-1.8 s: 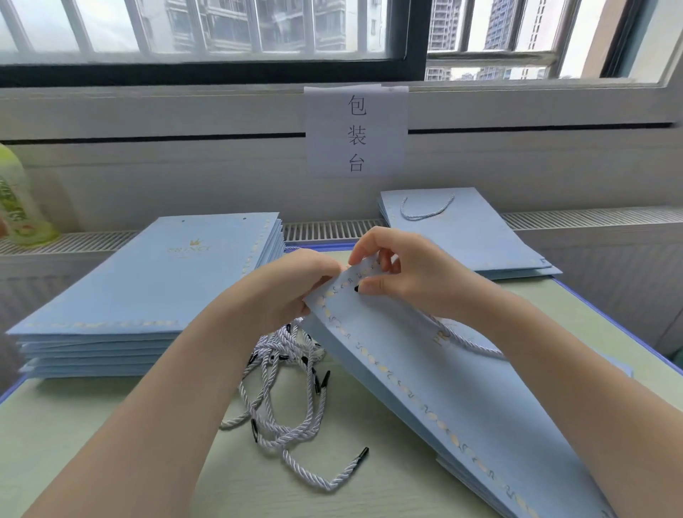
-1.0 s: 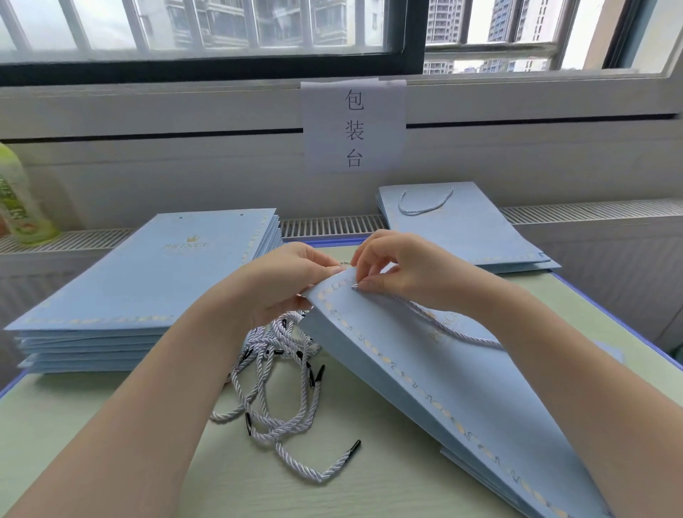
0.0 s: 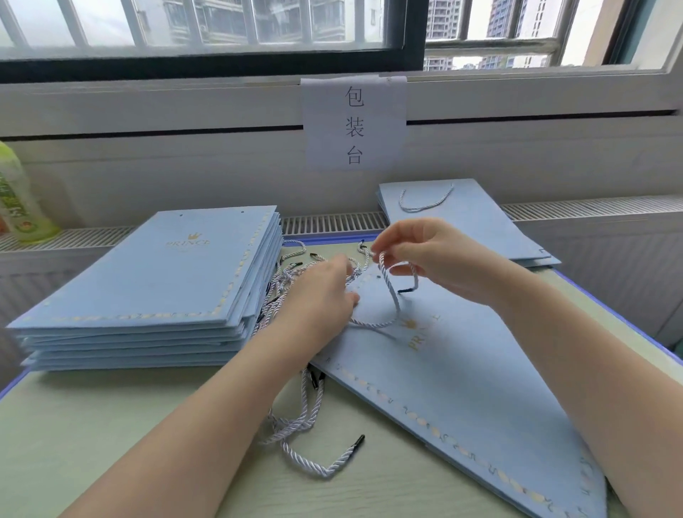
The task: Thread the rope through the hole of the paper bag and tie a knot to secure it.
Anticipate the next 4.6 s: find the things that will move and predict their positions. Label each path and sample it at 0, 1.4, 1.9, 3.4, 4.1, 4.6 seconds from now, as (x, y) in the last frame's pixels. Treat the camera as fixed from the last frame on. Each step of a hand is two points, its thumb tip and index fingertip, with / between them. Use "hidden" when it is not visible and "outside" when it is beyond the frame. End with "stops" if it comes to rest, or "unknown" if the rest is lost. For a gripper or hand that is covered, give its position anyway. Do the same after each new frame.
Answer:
light blue paper bag: (464, 379) (454, 392) (438, 374) (402, 312) (331, 185) (402, 146)
silver twisted rope with black tips: (396, 304) (424, 338) (411, 347) (391, 286) hidden hidden
left hand: (356, 289)/(350, 268) (358, 293)/(354, 285) (332, 283)/(339, 281) (302, 215)/(300, 231) (219, 201)/(222, 198) (326, 290)/(315, 284)
right hand: (394, 255)/(371, 257) (390, 271)/(372, 274) (371, 261)/(360, 268) (458, 220)/(428, 204) (408, 193)/(417, 193) (490, 129)/(510, 85)

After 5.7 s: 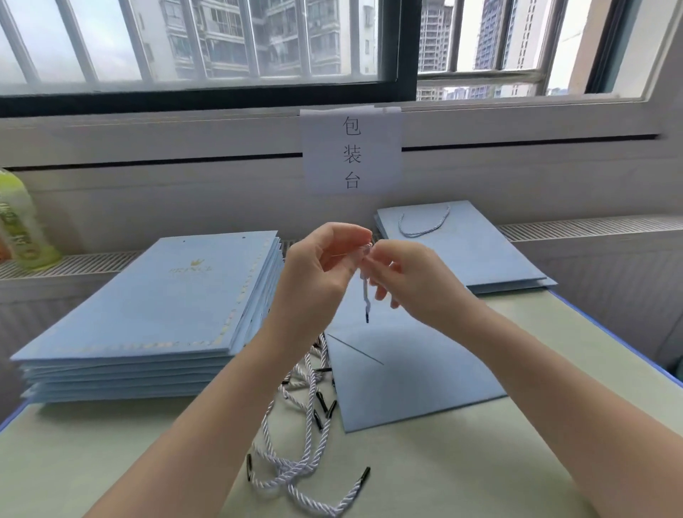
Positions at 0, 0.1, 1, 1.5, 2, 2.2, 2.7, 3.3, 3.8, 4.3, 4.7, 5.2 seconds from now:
light blue paper bag: (406, 342) (406, 342) (406, 342) (406, 342) (417, 340) (422, 338) (445, 382) (461, 392) (465, 394) (467, 397) (463, 396) (464, 387)
silver twisted rope with black tips: (365, 256) (366, 259) (405, 257) (386, 319) (430, 311) (456, 323) (465, 327) (375, 297) (360, 285) (358, 289) (361, 294) (360, 287)
left hand: (364, 253)/(374, 237) (363, 257)/(370, 233) (342, 283)/(347, 286) (338, 300)/(337, 284) (348, 301)/(332, 283) (343, 297)/(333, 284) (351, 299)/(327, 282) (350, 293)/(338, 287) (358, 292)/(353, 304) (356, 287)/(354, 300) (348, 283)/(352, 294) (341, 265)/(348, 287)
right hand: (356, 256)/(362, 277) (380, 233)/(383, 256) (426, 236)/(421, 241) (388, 306)/(364, 288) (412, 285)/(417, 287) (439, 285)/(442, 286) (452, 278)/(453, 285) (361, 289)/(366, 296) (355, 282)/(360, 289) (369, 274)/(354, 280) (362, 285)/(357, 288) (362, 280)/(354, 281)

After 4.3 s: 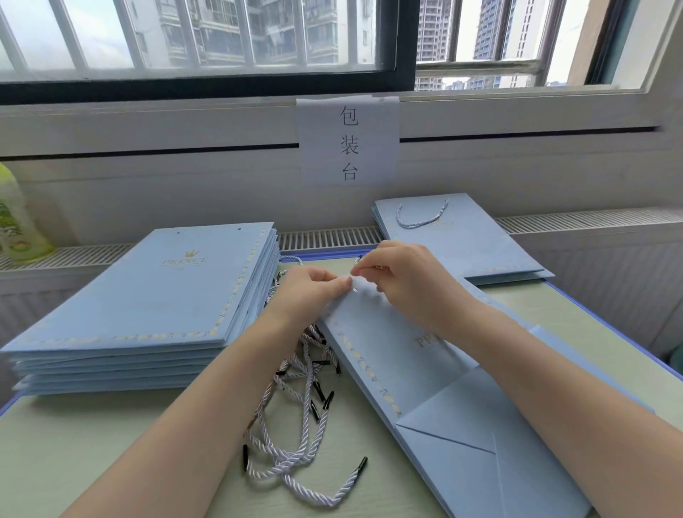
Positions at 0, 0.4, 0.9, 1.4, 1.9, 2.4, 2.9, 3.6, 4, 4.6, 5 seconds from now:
light blue paper bag: (464, 387) (461, 385) (461, 377) (463, 388) (468, 411) (466, 412) (466, 412) (463, 409) stops
silver twisted rope with black tips: (354, 280) (358, 285) (357, 278) (438, 325) (415, 322) (415, 323) (410, 320) (398, 320) (395, 323) (407, 299) (404, 294)
left hand: (352, 278)/(351, 292) (345, 274)/(349, 285) (338, 256)/(345, 278) (333, 275)/(347, 284) (341, 311)/(350, 308) (342, 299)/(349, 298) (344, 306)/(369, 299) (348, 294)/(356, 306) (356, 309)/(348, 318) (346, 302)/(340, 306) (357, 301)/(372, 303)
right hand: (366, 265)/(351, 271) (359, 276)/(353, 279) (359, 271)/(350, 272) (359, 277)/(359, 268) (353, 302)/(355, 288) (366, 310)/(366, 295) (348, 300)/(349, 275) (356, 301)/(350, 287) (392, 300)/(366, 277) (395, 278)/(397, 277) (412, 285)/(405, 282)

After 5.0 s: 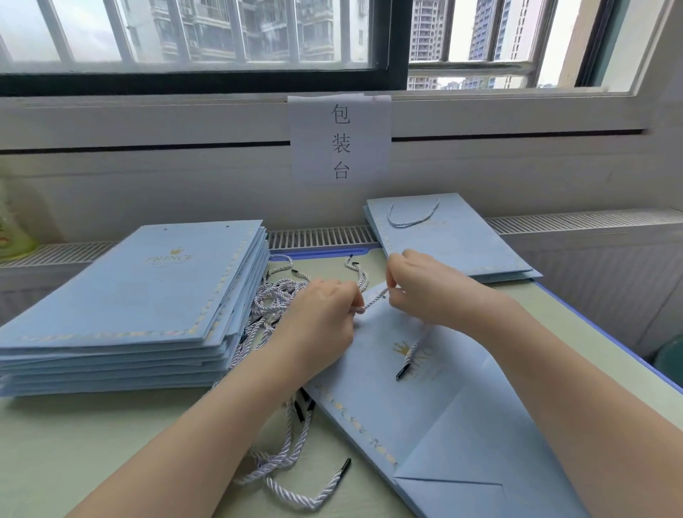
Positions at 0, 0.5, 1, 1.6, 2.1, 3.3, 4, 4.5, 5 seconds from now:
light blue paper bag: (446, 411) (446, 409) (446, 409) (447, 407) (441, 409) (432, 409) (425, 411) (432, 407) (430, 407)
silver twisted rope with black tips: (393, 294) (327, 246) (338, 249) (405, 317) (406, 351) (383, 370) (388, 382) (400, 384) (395, 378)
left hand: (346, 301)/(360, 303) (315, 251)/(333, 257) (340, 252)/(362, 255) (358, 297)/(353, 296) (344, 289)/(336, 285) (340, 292)/(329, 295) (328, 286)/(334, 292) (333, 308)/(354, 282) (335, 284)/(335, 311)
right hand: (400, 284)/(394, 282) (361, 336)/(371, 328) (356, 277)/(366, 289) (424, 258)/(382, 254) (399, 275)/(380, 281) (363, 278)/(359, 284) (350, 287)/(351, 273) (345, 282)/(345, 271) (345, 286)/(355, 286)

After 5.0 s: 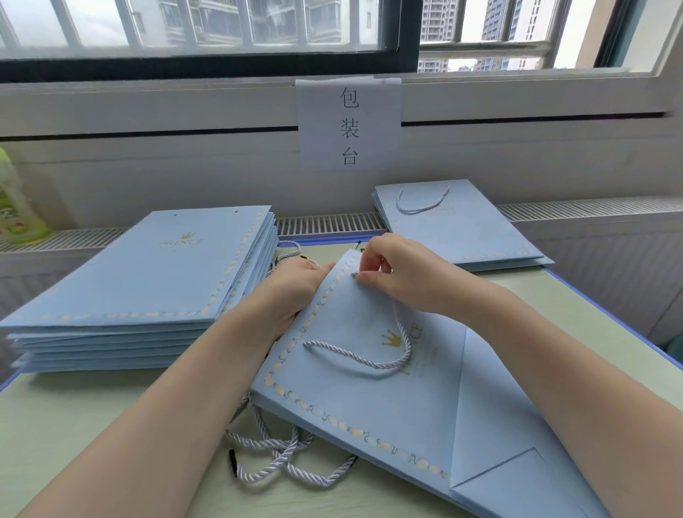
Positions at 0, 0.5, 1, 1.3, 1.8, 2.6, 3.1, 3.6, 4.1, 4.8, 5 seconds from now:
light blue paper bag: (438, 390) (458, 356) (377, 226) (343, 211) (354, 137) (457, 199) (469, 203) (437, 209) stops
silver twisted rope with black tips: hidden hidden hidden hidden (268, 180) (391, 194) (412, 198) (407, 205) stops
silver twisted rope with black tips: (403, 361) (440, 235) (353, 225) (274, 198) hidden hidden hidden hidden hidden hidden hidden
silver twisted rope with black tips: hidden hidden hidden hidden hidden hidden hidden hidden (349, 241) (366, 209) (367, 206)
left hand: (344, 269)/(344, 296) (351, 259)/(344, 275) (255, 210)/(256, 203) (232, 205)/(235, 194) (233, 162)/(247, 159) (348, 286)/(343, 274) (317, 286)/(318, 281) (310, 283)/(311, 283) (349, 230)/(340, 231) (241, 264)/(230, 260) (227, 257)/(228, 253)
right hand: (354, 271)/(364, 270) (441, 204)/(425, 194) (465, 216)/(430, 200) (416, 262)/(397, 223) (447, 159)/(469, 172) (535, 210)/(520, 227) (512, 235)/(522, 230) (510, 238)/(524, 212) (349, 245)/(354, 262) (376, 233)/(364, 212) (371, 239)/(365, 209)

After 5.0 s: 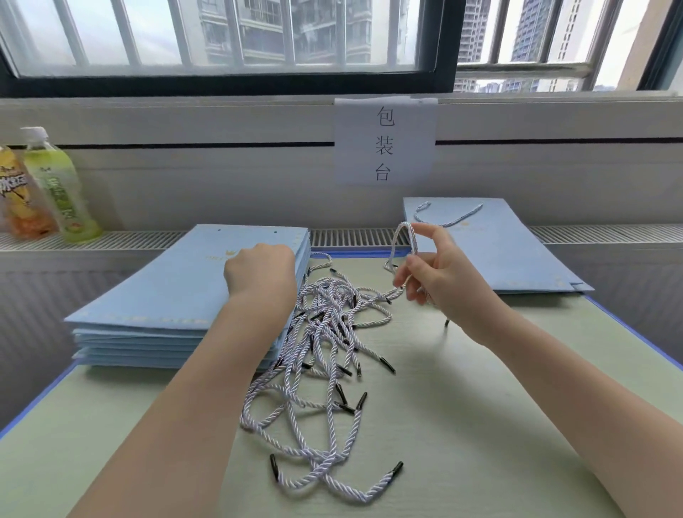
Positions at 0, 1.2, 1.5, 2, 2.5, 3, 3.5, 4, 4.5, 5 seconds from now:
silver twisted rope with black tips: (406, 224) (486, 246) (506, 252) (416, 231) (444, 249) (460, 281) (490, 292) (509, 295) (511, 299) (528, 309)
light blue paper bag: (203, 276) (451, 321) (451, 377) (474, 395) (474, 395) (474, 395) (475, 399) (483, 400) stops
left hand: (268, 266)/(267, 262) (347, 236)/(300, 221) (361, 282)/(333, 259) (441, 276)/(433, 261) (372, 250)/(383, 271) (363, 264)/(361, 274) (363, 272)/(364, 276) (368, 267)/(370, 271) (372, 267)/(376, 270) (371, 261)/(376, 265)
right hand: (408, 256)/(403, 227) (471, 250)/(470, 270) (503, 247)/(480, 251) (420, 230)/(406, 230) (479, 241)/(455, 242) (401, 271)/(389, 278) (392, 279)/(392, 277) (404, 271)/(400, 278) (386, 282)/(381, 290) (390, 280)/(383, 281)

